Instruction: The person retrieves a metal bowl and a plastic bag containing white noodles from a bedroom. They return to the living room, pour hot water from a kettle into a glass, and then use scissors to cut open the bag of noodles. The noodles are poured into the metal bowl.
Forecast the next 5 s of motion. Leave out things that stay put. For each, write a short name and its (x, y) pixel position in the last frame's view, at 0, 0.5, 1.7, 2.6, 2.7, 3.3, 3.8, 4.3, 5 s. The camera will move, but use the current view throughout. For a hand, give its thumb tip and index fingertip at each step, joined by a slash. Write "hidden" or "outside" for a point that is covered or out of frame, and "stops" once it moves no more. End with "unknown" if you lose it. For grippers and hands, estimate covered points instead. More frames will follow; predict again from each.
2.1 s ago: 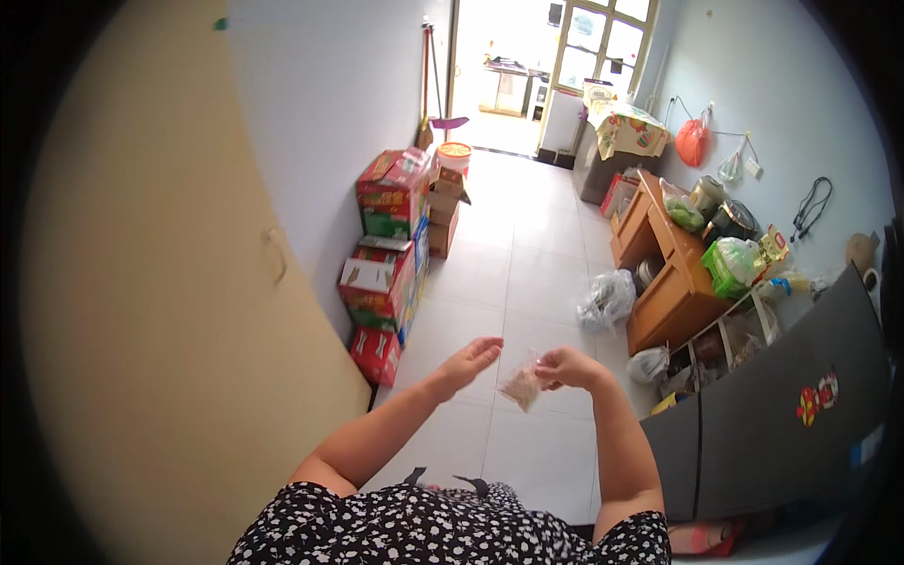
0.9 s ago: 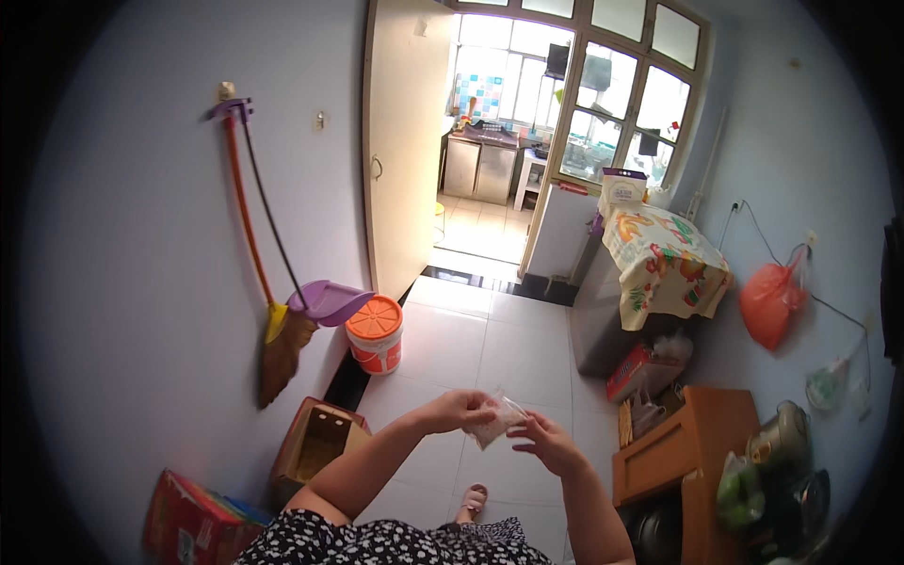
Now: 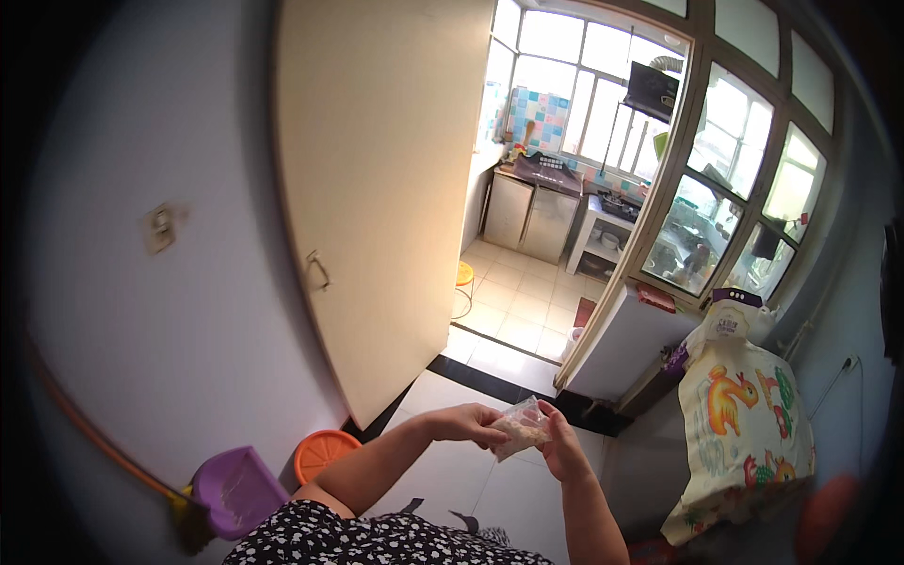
small clear plastic bag of noodles: (518, 429) (522, 291) (512, 158) (469, 118) (469, 116) (532, 156) (598, 204) (632, 220) (666, 233)
black-handled scissors: hidden hidden (477, 93) (460, 92) (462, 89) (523, 134) (594, 173) (645, 197) (684, 217)
left hand: (502, 439)/(504, 435) (516, 295)/(511, 297) (513, 158)/(510, 161) (460, 102)/(455, 99) (461, 98)/(459, 96) (509, 157)/(511, 156) (584, 186)/(585, 188) (638, 209)/(642, 214) (682, 231)/(681, 233)
right hand: (548, 414)/(537, 403) (561, 294)/(550, 300) (516, 154)/(511, 152) (468, 110)/(462, 109) (468, 107)/(462, 107) (529, 145)/(526, 147) (603, 196)/(599, 199) (645, 219)/(644, 220) (678, 234)/(678, 239)

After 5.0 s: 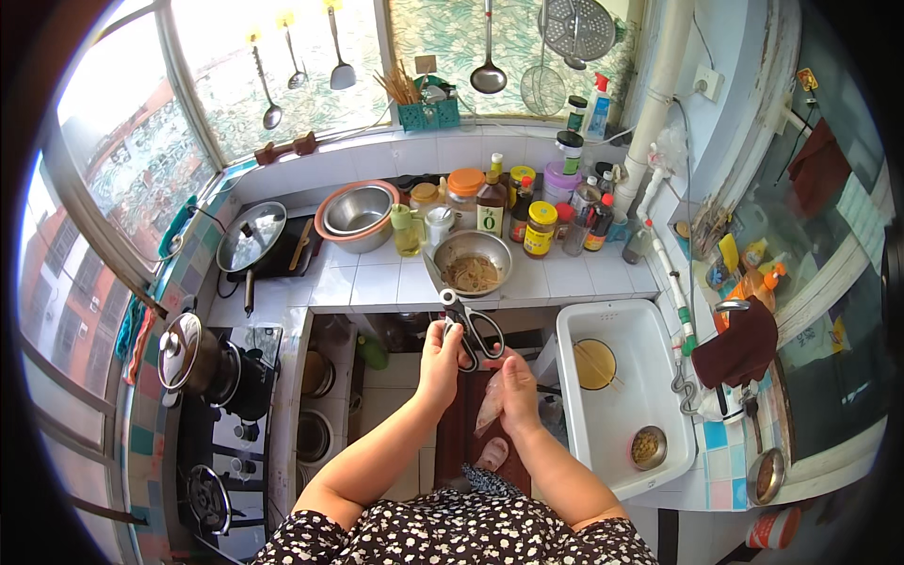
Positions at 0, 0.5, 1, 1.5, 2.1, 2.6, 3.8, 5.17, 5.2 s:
small clear plastic bag of noodles: (490, 403) (563, 295) (561, 260) (531, 249) (562, 258) (636, 533) (812, 506) hidden hidden
black-handled scissors: (458, 311) (553, 266) (553, 218) (533, 188) (570, 210) (677, 516) (829, 502) hidden hidden
glass bottle with red cap: (636, 244) (636, 244) (636, 244) (636, 256) (627, 283) outside hidden hidden hidden
left hand: (461, 324)/(460, 328) (552, 302)/(545, 288) (556, 259)/(549, 257) (528, 247)/(520, 247) (560, 257)/(558, 255) (636, 526)/(641, 517) (817, 504)/(816, 498) unknown
right hand: (516, 355)/(501, 347) (574, 278)/(575, 273) (598, 245)/(602, 249) (635, 240)/(659, 246) (620, 284)/(648, 275) outside unknown

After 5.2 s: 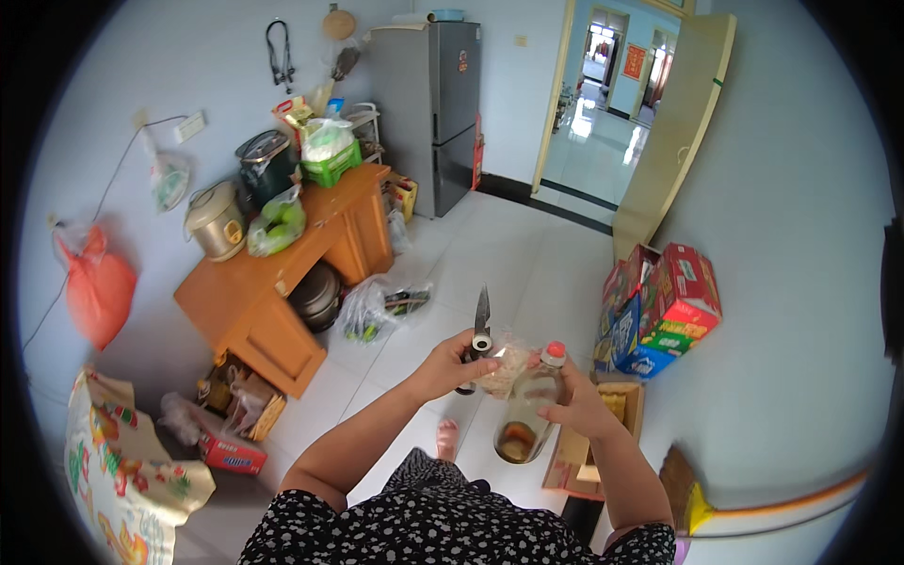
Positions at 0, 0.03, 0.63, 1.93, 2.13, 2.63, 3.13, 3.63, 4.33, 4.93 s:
small clear plastic bag of noodles: (506, 366) (513, 344) (612, 186) (594, 106) (590, 106) (606, 96) (601, 92) (596, 86) (573, 86) (568, 89)
black-handled scissors: (480, 346) (485, 327) (564, 181) (590, 106) (586, 105) (602, 96) (598, 92) (595, 87) (574, 87) (569, 89)
glass bottle with red cap: (530, 411) (536, 392) (619, 221) (620, 125) (614, 118) (612, 107) (605, 97) (600, 93) (581, 92) (566, 95)
left hand: (495, 361)/(496, 354) (499, 339)/(500, 334) (566, 181)/(569, 188) (592, 105)/(593, 109) (587, 106)/(588, 109) (603, 96)/(604, 98) (599, 91)/(600, 93) (596, 86)/(596, 87) (575, 87)/(574, 88) (571, 89)/(568, 90)
right hand: (537, 414)/(537, 351) (545, 395)/(546, 335) (622, 205)/(630, 189) (620, 115)/(622, 113) (614, 110)/(616, 108) (611, 99)/(612, 98) (605, 90)/(604, 90) (599, 88)/(599, 86) (581, 88)/(580, 87) (566, 91)/(565, 89)

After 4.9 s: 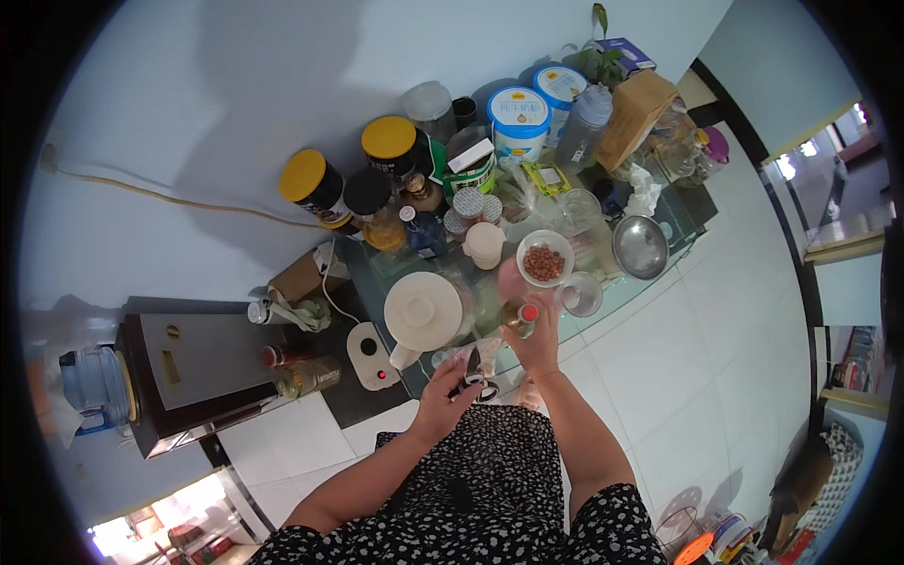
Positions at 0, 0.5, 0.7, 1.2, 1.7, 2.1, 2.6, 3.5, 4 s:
small clear plastic bag of noodles: (484, 355) (491, 349) (497, 349) (499, 343) (608, 333) (609, 388) (653, 427) (642, 411) (629, 407)
black-handled scissors: (473, 377) (488, 376) (492, 375) (487, 374) (572, 369) (760, 348) (783, 405) (712, 446) (694, 455)
left hand: (476, 390)/(470, 369) (495, 382)/(493, 367) (497, 385)/(500, 372) (495, 385)/(495, 361) (564, 395)/(573, 362) (593, 393)/(571, 335) (653, 397)/(664, 379) (651, 387)/(655, 355) (639, 386)/(642, 359)
right hand: (505, 329)/(527, 301) (506, 320)/(522, 289) (503, 324)/(521, 287) (543, 365)/(557, 331) (558, 431)/(567, 384) (718, 407)/(738, 371) (745, 461)/(760, 402) (671, 531)/(698, 424) (649, 534)/(693, 429)

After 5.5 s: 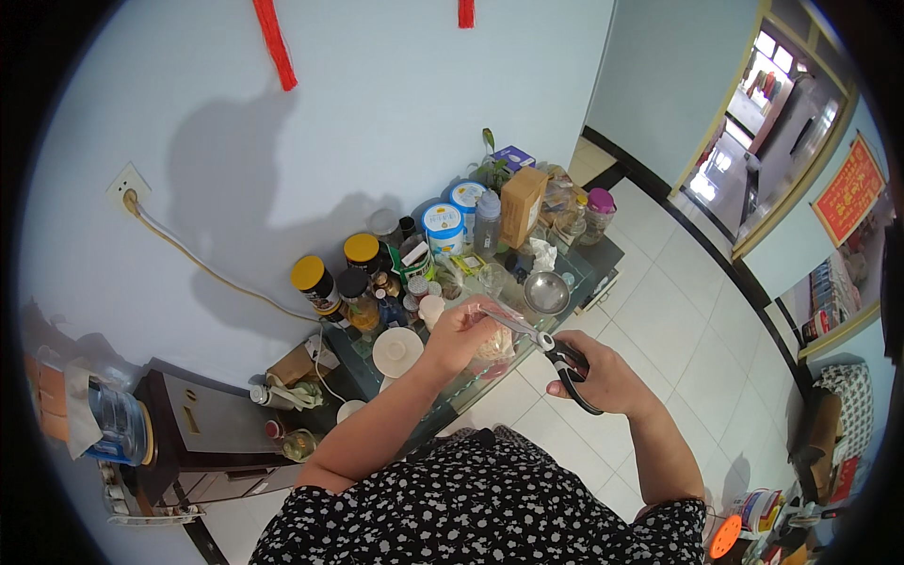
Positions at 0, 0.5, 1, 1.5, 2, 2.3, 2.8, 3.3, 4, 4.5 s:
small clear plastic bag of noodles: (494, 339) (493, 343) (495, 350) (591, 326) (632, 311) (618, 290) (603, 276) (590, 276) (577, 312) (565, 314)
black-handled scissors: (549, 346) (548, 349) (550, 345) (662, 317) (688, 283) (667, 255) (629, 237) (603, 241) (562, 273) (567, 262)
left hand: (499, 324)/(506, 317) (497, 321)/(503, 317) (505, 336)/(511, 319) (592, 327)/(594, 288) (637, 305)/(621, 268) (619, 282)/(608, 263) (600, 266)/(591, 257) (586, 272)/(575, 270) (560, 307)/(553, 310) (545, 312)/(543, 321)
right hand: (547, 391)/(558, 343) (545, 388)/(560, 343) (548, 390)/(564, 338) (636, 365)/(639, 330) (666, 329)/(662, 305) (655, 302)/(650, 282) (626, 280)/(621, 266) (606, 271)/(598, 260) (573, 293)/(564, 280) (568, 293)/(559, 294)

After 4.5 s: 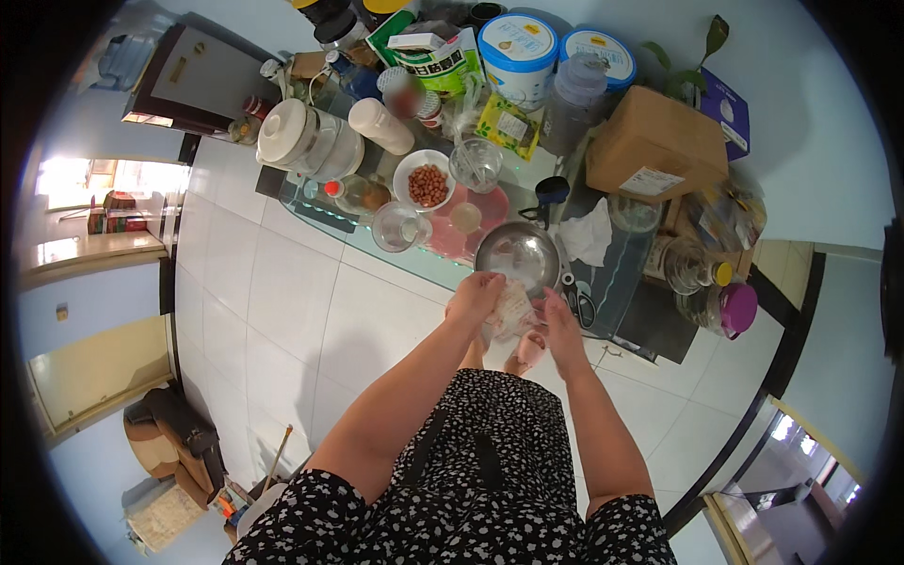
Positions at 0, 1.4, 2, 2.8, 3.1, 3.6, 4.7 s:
small clear plastic bag of noodles: (510, 311) (519, 305) (517, 306) (511, 281) stops
left hand: (500, 278)/(495, 280) (509, 280)/(508, 283) (511, 282)/(505, 280) (493, 286)/(494, 272) (494, 287)/(494, 273) (495, 295)/(496, 282) (510, 296)/(504, 291)
right hand: (543, 304)/(545, 290) (525, 288)/(523, 289) (527, 287)/(524, 285) (523, 287)/(532, 277) (521, 276)/(518, 288) (519, 280)/(516, 287) (517, 294)/(527, 293)

